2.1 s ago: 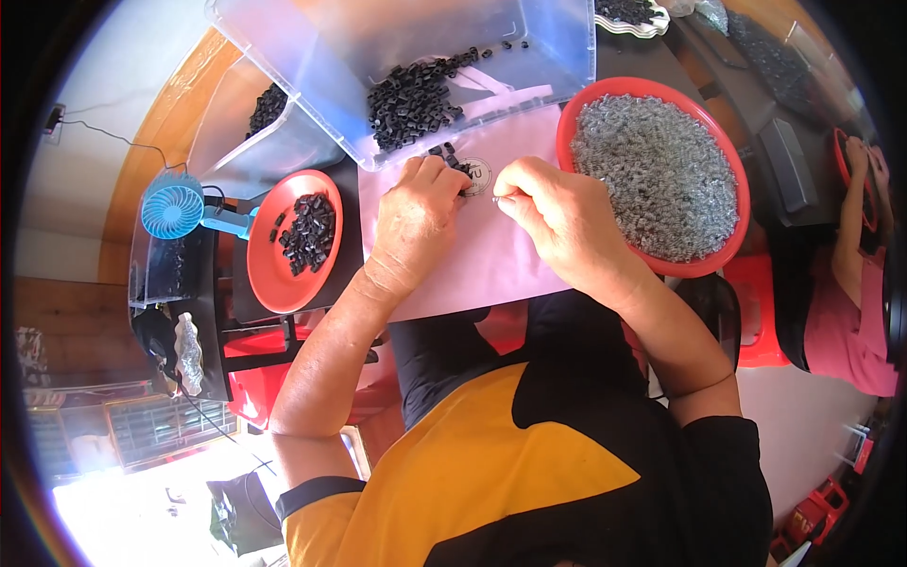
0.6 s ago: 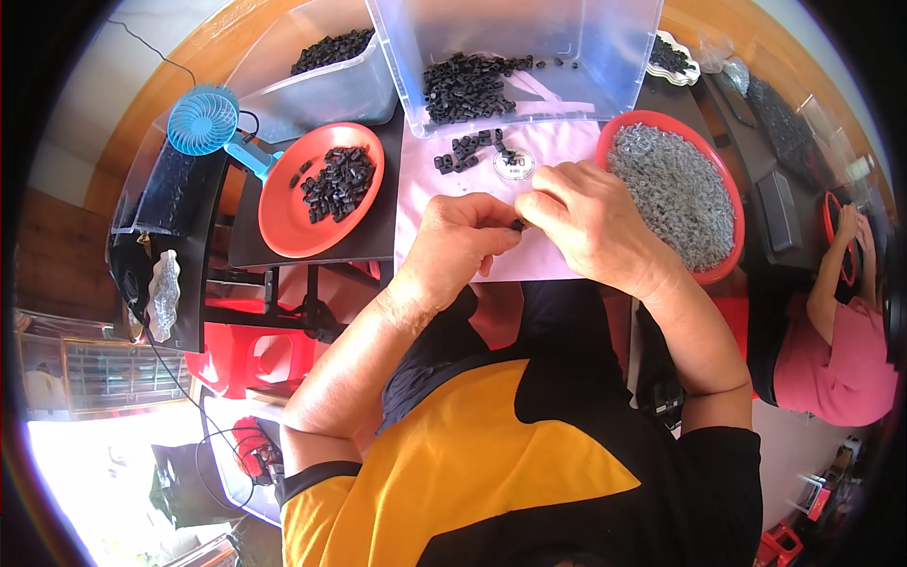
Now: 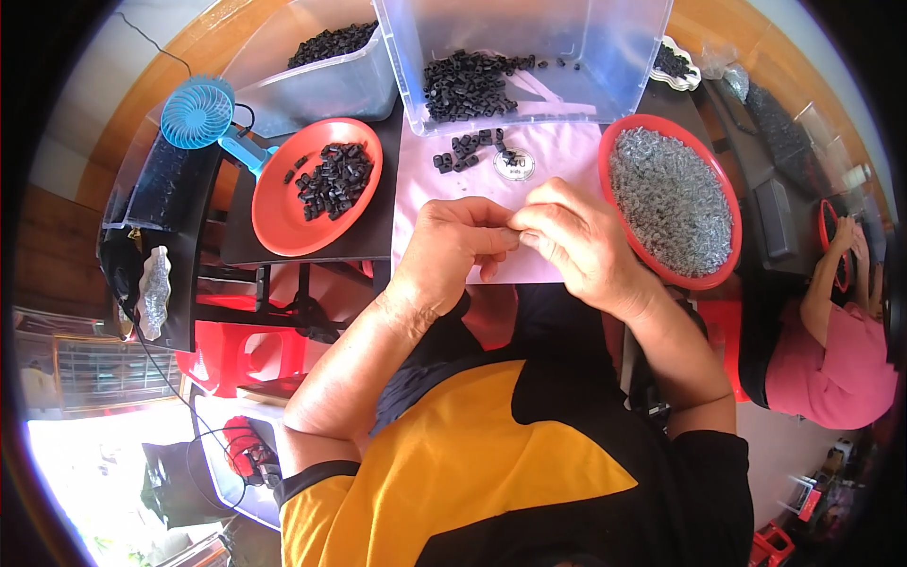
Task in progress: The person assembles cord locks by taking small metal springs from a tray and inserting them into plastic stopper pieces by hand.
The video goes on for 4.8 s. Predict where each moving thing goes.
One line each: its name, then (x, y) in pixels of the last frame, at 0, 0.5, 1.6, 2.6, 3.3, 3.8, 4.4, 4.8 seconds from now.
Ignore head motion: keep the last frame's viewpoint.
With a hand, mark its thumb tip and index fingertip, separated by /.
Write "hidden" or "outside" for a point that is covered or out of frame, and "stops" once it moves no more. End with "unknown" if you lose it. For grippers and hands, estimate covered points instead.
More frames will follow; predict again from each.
black plastic stopper body: (519, 226) (520, 223) (522, 223) (486, 206) (485, 222) (484, 233) (481, 233) (478, 223)
left hand: (516, 235)/(518, 229) (510, 222)/(519, 220) (510, 225)/(524, 221) (479, 212)/(480, 208) (447, 220)/(448, 217) (456, 224)/(466, 203) (475, 245)/(479, 227) (473, 223)/(473, 216)
right hand: (530, 242)/(525, 232) (529, 230)/(524, 208) (530, 230)/(535, 212) (533, 207)/(541, 202) stops

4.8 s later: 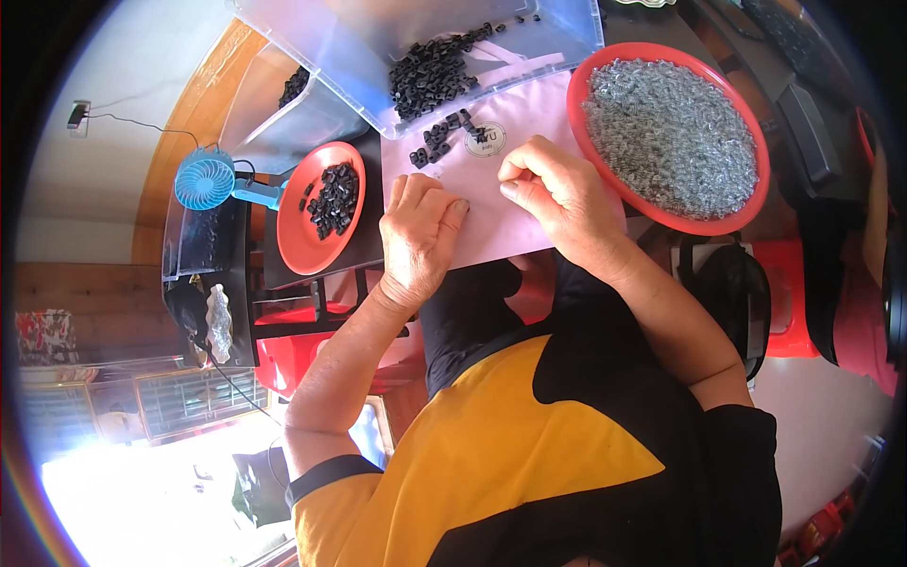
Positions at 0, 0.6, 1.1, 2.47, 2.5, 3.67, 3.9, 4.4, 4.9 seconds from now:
black plastic stopper body: (466, 207) (466, 205) (462, 216) (471, 199) (472, 200) (542, 181) hidden hidden hidden
small metal spring: hidden hidden hidden (470, 197) (471, 196) hidden hidden (493, 205) (506, 206)
left hand: (460, 209)/(458, 202) (461, 213)/(459, 202) (457, 224)/(453, 211) (448, 199)/(472, 205) (449, 199)/(472, 205) (509, 177)/(529, 184) (465, 194)/(478, 188) (482, 214)/(490, 203) (496, 215)/(503, 207)
right hand: (511, 185)/(516, 178) (510, 187)/(515, 180) (513, 187)/(517, 182) (479, 195)/(485, 192) (481, 194)/(487, 192) (543, 179)/(548, 166) (644, 44)/(640, 33) outside (537, 99)/(532, 99)

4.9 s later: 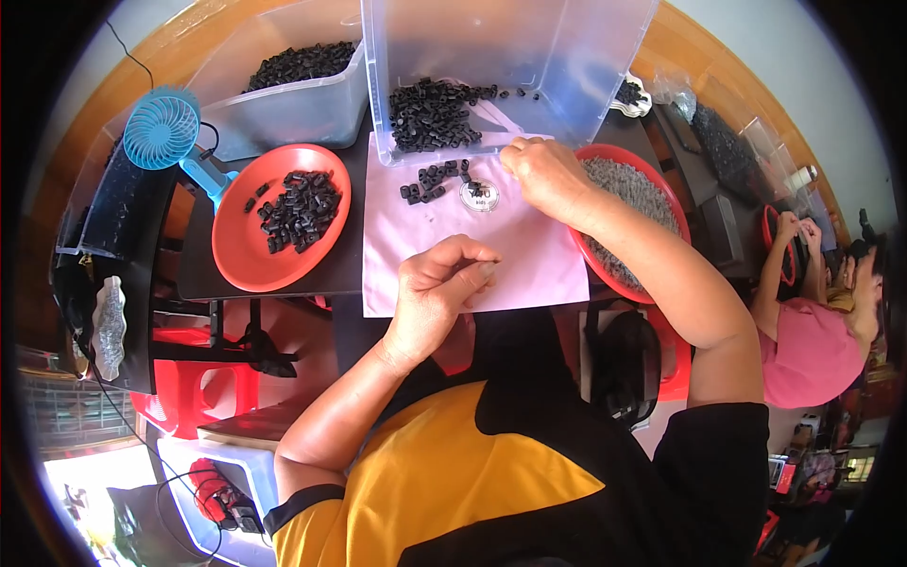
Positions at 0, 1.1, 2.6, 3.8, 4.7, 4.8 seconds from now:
small metal spring: (497, 262) (484, 263) (506, 245) hidden hidden hidden
black plastic stopper body: (473, 187) (473, 187) (469, 186) (487, 277) (466, 231) (453, 223)
left hand: (486, 269)/(493, 262) (470, 260)/(486, 274) (453, 191)/(461, 183) (475, 274)/(485, 273) (457, 232)/(467, 233) (442, 228)/(454, 226)
right hand: (519, 169)/(514, 168) (497, 268)/(506, 262) (511, 253)/(521, 243) (495, 284)/(496, 267) (493, 187)/(487, 178) (491, 192)/(487, 183)

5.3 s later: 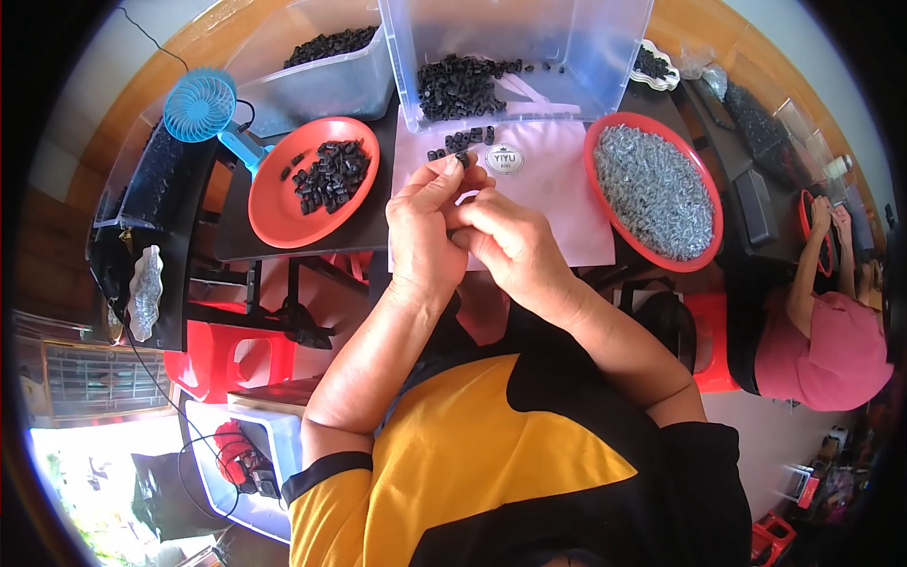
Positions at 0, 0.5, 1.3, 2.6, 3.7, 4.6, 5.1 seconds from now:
black plastic stopper body: (462, 160) (479, 182) (482, 185) (486, 192) (492, 188) stops
black plastic plunger: (495, 162) (483, 176) (482, 178) (488, 187) (493, 182) stops
left hand: (449, 165)/(467, 161) (469, 183)/(480, 184) (471, 189)/(482, 189) (479, 192)/(487, 192) (482, 191)/(491, 194) stops
right hand: (464, 236)/(463, 224) (491, 181)/(488, 172) (490, 177)/(484, 173) (494, 183)/(497, 177) (496, 167)/(500, 160) (513, 178)/(498, 162) (514, 178)/(496, 167)

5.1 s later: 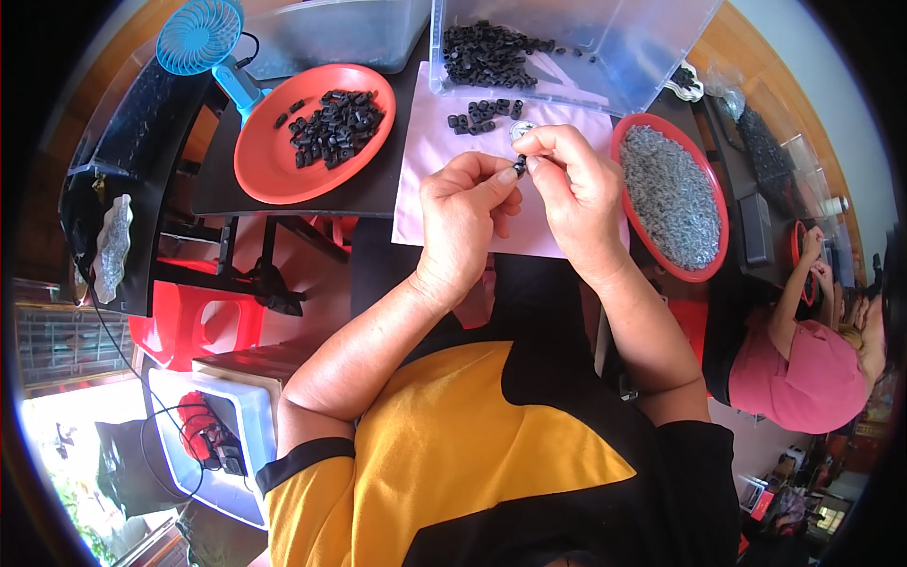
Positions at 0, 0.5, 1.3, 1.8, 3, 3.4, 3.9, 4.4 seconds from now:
black plastic stopper body: (519, 169) (519, 170) (520, 172) (537, 182) hidden hidden (372, 96) hidden
black plastic plunger: (523, 160) (524, 164) (526, 166) (543, 176) hidden hidden hidden hidden
right hand: (542, 159)/(528, 144) (534, 161)/(527, 143) (542, 163)/(534, 152) (556, 170)/(547, 164) (502, 194)/(507, 164) (494, 196)/(504, 176) (679, 204)/(686, 192) (692, 190)/(692, 182)

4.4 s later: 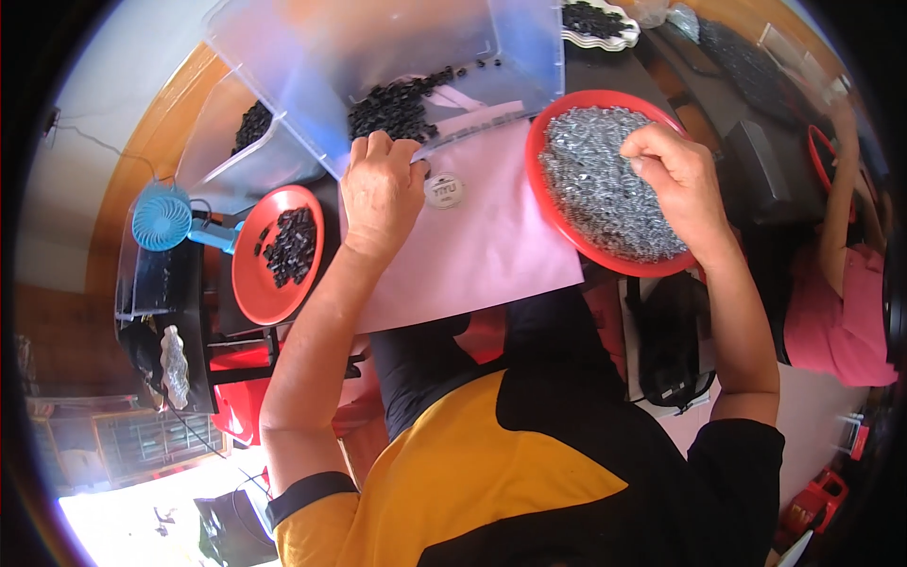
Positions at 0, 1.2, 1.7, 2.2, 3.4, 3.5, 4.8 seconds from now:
small metal spring: hidden hidden (464, 254) (454, 239) (470, 231) (468, 221) hidden
black plastic stopper body: hidden (432, 184) (432, 184) (432, 184) (432, 184) (432, 184) (438, 258)
left hand: (419, 164)/(413, 150) (500, 278)/(497, 260) (457, 262)/(457, 259) (446, 244)/(447, 244) (452, 229)/(463, 238) (446, 222)/(450, 231) (430, 261)/(439, 254)
right hand: (639, 160)/(633, 153) (514, 258)/(508, 242) (468, 239)/(465, 234) (459, 231)/(455, 222) (479, 238)/(480, 227) (479, 227)/(482, 217) (446, 258)/(436, 251)

